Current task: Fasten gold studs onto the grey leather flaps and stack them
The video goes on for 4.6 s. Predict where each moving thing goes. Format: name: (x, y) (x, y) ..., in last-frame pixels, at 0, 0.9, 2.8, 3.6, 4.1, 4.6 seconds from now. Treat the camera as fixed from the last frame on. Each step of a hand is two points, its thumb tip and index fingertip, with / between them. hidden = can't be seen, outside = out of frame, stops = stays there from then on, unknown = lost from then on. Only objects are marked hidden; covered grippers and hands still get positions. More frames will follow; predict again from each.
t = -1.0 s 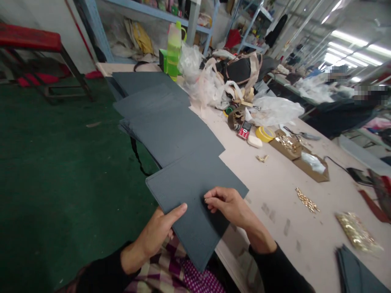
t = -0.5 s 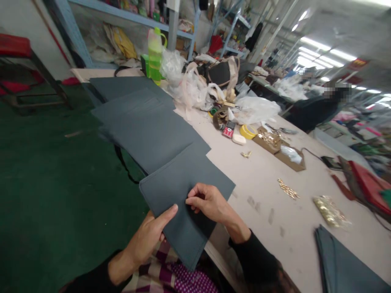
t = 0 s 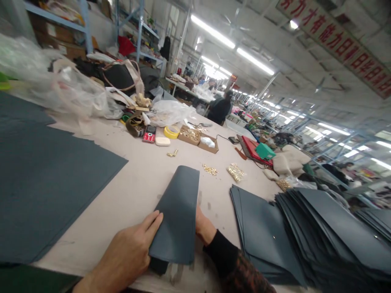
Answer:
grey leather flap: (177, 213) (181, 214) (179, 211) (263, 223) stops
gold stud: hidden (216, 175) (162, 215) (273, 231) stops
handful of gold stud parts: hidden hidden hidden (164, 251) (145, 259) (127, 255)
left hand: (136, 245)/(161, 215) (138, 252)/(163, 220) (147, 237)/(164, 224) (164, 254)/(167, 220) (146, 263)/(151, 213) (125, 262)/(135, 211)
right hand: (172, 202)/(172, 206) (219, 171)/(219, 172) (183, 199)/(191, 188) (287, 219)/(289, 212) (155, 261)/(142, 264) (134, 254)/(118, 262)

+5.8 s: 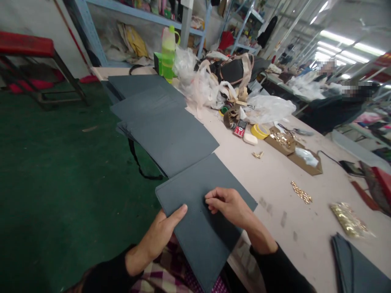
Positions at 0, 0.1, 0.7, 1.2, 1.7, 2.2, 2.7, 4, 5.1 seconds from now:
grey leather flap: (203, 213) (203, 212) (204, 207) (250, 213) (251, 217) (256, 219) (263, 219) (260, 222) hidden
gold stud: hidden hidden hidden hidden hidden (306, 205) (315, 204) (241, 207) hidden
left hand: (185, 203)/(186, 200) (185, 204)/(187, 203) (200, 217)/(202, 221) (229, 223)/(244, 211) (224, 221)/(242, 210) (223, 225)/(242, 211) (231, 230)/(245, 217) (231, 229)/(242, 223) (259, 255)/(266, 235)
right hand: (208, 200)/(206, 202) (206, 203)/(205, 205) (211, 209)/(216, 207) (287, 205)/(282, 202) (311, 202)/(307, 201) (308, 203)/(311, 206) (314, 202)/(309, 203) (243, 210)/(244, 214) unknown

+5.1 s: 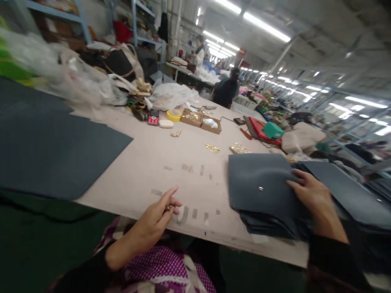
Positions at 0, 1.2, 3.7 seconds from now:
left hand: (169, 206)/(176, 190) (95, 222)/(110, 203) unknown

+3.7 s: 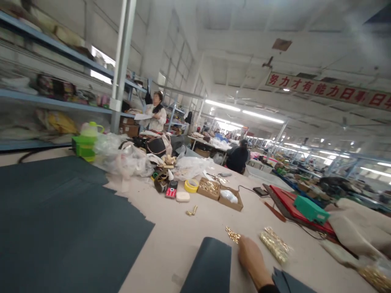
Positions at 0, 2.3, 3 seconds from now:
right hand: (248, 249)/(239, 248) outside unknown

